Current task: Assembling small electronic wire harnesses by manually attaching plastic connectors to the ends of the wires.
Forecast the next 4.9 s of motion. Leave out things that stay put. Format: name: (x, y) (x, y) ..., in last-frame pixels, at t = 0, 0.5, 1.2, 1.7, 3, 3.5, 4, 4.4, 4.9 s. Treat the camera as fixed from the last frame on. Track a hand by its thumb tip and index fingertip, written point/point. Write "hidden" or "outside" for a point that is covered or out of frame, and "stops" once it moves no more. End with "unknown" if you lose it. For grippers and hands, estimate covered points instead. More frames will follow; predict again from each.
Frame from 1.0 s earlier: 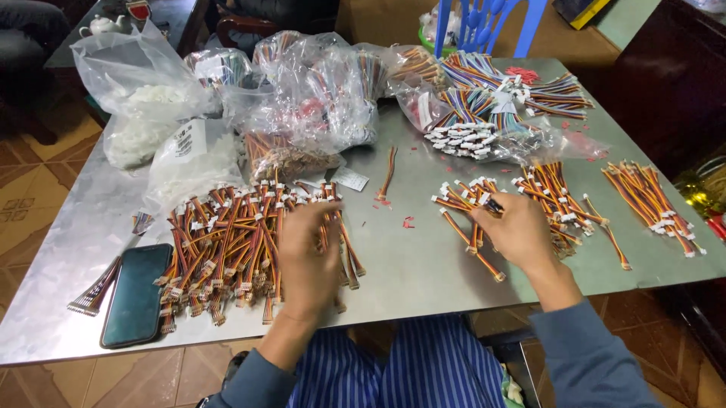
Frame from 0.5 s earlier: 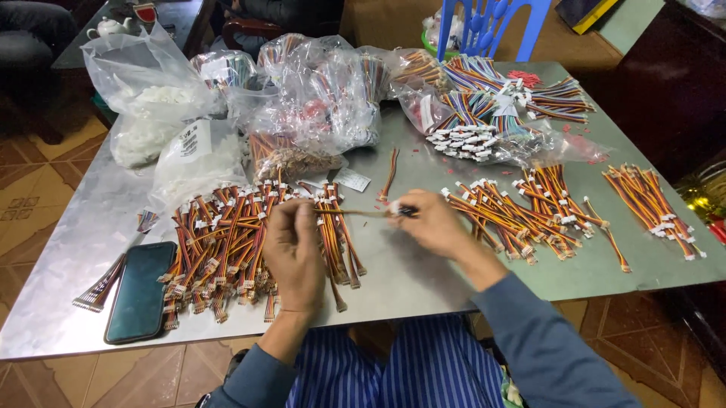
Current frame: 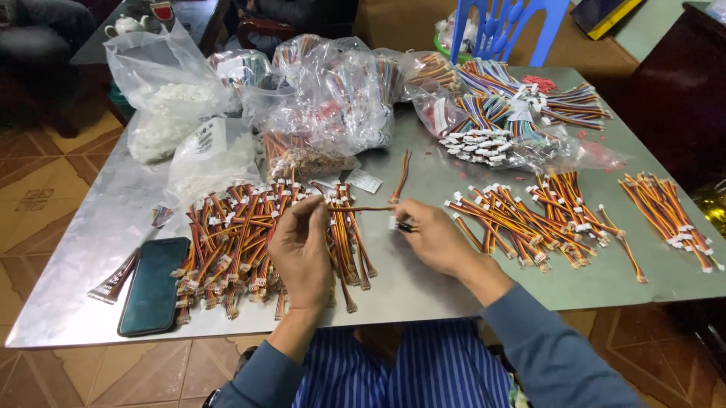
small black tool with white connector tip: (402, 224) (369, 206) (427, 224) (457, 237) (434, 264) (423, 260) (446, 248) (497, 212) (503, 211)
orange multicolor wire harness: (357, 209) (361, 195) (378, 213) (404, 213) (410, 260) (417, 262) (416, 251) (342, 222) (337, 225)
left hand: (318, 207)/(323, 198) (320, 208)/(321, 199) (334, 213)/(336, 204) (377, 235)/(375, 225) (409, 256)/(411, 249) (413, 259)/(415, 252) (398, 249)/(400, 244) (299, 211)/(310, 195) (356, 226)/(374, 215)
right hand: (397, 230)/(395, 225) (358, 217)/(361, 213) (406, 236)/(418, 233) (433, 252)/(440, 236) (412, 262)/(410, 256) (424, 261)/(448, 278) (427, 257)/(451, 267) (481, 222)/(484, 215) (489, 218)/(501, 217)

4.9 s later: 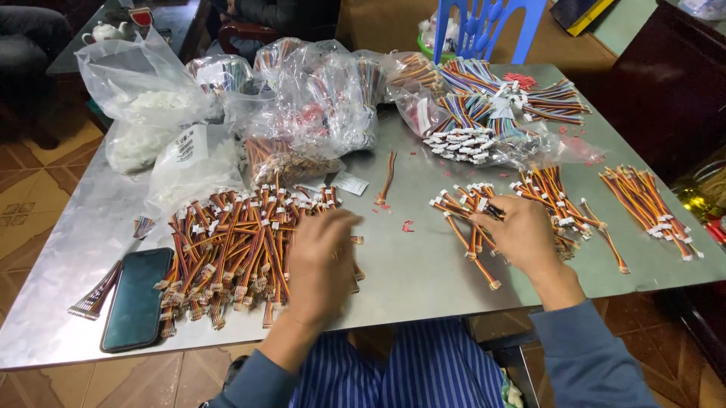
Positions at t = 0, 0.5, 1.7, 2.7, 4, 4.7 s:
small black tool with white connector tip: (490, 209) (451, 230) (443, 241) (424, 252) (405, 259) (469, 204)
orange multicolor wire harness: hidden (423, 252) (403, 246) (400, 250) (383, 243) (323, 235)
orange multicolor wire harness: hidden hidden hidden hidden (474, 242) (448, 247)
left hand: (342, 230)/(360, 218) (395, 251)/(397, 245) (385, 249)/(387, 242) (393, 249)/(395, 241) (392, 251)/(380, 224) (312, 223)/(310, 185)
right hand: (476, 217)/(488, 215) (434, 244)/(435, 236) (416, 249)/(416, 241) (413, 259)/(418, 262) (391, 265)/(401, 280) (455, 216)/(470, 213)

